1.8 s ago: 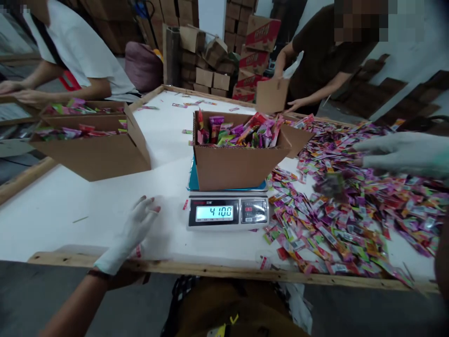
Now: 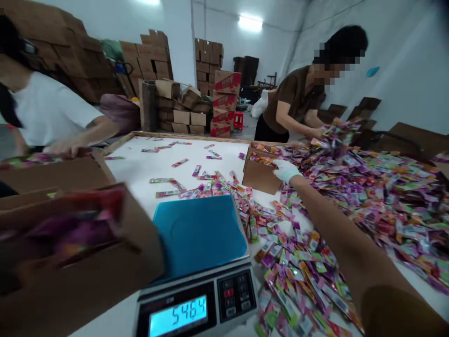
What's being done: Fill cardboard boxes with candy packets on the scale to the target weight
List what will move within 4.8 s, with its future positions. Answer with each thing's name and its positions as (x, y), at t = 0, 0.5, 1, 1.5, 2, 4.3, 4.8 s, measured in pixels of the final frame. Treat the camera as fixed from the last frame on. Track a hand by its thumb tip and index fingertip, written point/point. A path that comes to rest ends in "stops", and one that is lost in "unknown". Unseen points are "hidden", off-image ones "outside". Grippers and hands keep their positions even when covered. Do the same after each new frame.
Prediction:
open cardboard box of candy: (265, 170) (263, 164) (190, 232) (201, 231) (201, 231) hidden hidden
open cardboard box of candy: hidden hidden (256, 179) hidden hidden (258, 160) (255, 169)
right hand: (274, 172)/(271, 167) (276, 169)/(280, 169) (219, 233)/(214, 225) (219, 200)/(204, 181) (195, 209)/(199, 207) (260, 157)/(259, 156) (262, 165)/(264, 165)

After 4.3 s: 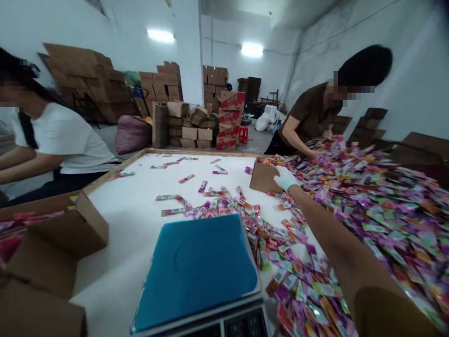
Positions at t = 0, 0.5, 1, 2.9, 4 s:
open cardboard box of candy: (267, 177) (264, 186) (189, 265) (198, 275) (198, 275)
right hand: (268, 174)/(268, 172) (271, 181)/(273, 182) (218, 257)/(220, 250) (247, 205)/(242, 195) (294, 206)/(288, 200)

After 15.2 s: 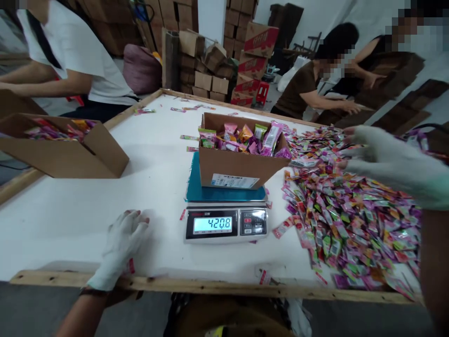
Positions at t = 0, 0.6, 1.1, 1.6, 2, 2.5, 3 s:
left hand: (145, 218)/(140, 213) (143, 221)/(142, 215) (145, 221)/(144, 215) (148, 221)/(146, 215) (135, 196)/(133, 189) (178, 163)/(177, 151) (198, 138)/(193, 119)
right hand: (333, 165)/(339, 137) (341, 145)/(341, 134) (208, 124)/(208, 131) (291, 115)/(287, 100) (243, 145)/(221, 143) unknown

